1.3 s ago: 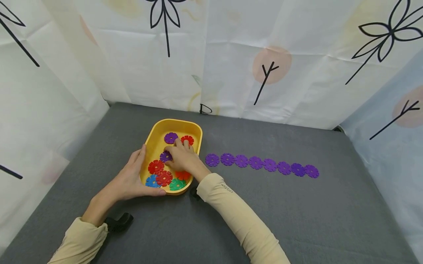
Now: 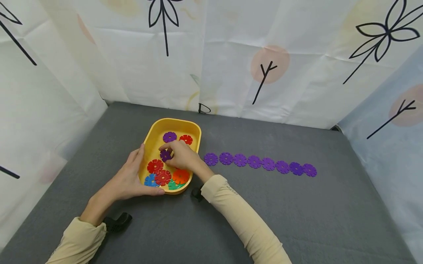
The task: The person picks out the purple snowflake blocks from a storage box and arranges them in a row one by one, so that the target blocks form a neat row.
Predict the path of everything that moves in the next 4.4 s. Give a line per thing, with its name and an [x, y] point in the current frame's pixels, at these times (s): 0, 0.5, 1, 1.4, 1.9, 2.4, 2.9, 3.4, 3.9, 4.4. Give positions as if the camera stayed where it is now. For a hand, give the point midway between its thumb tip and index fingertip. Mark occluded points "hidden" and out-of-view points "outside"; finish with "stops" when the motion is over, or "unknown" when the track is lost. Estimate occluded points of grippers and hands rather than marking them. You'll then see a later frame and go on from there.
purple snowflake block: [167, 155] [165, 151] [175, 149] [209, 152] [274, 156] [324, 165] [325, 171] stops
right hand: [160, 157] [158, 153] [171, 149] [205, 152] [273, 155] [321, 163] [326, 171] [325, 170] [325, 167] [308, 154]

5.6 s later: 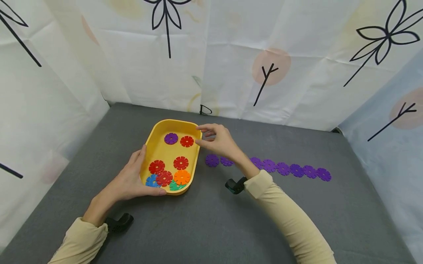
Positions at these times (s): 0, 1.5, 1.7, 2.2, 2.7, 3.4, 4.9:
purple snowflake block: [171, 139] [168, 147] [170, 152] [169, 154] [168, 153] [179, 145] hidden
right hand: [195, 135] [164, 149] [165, 153] [164, 155] [162, 154] [174, 147] unknown

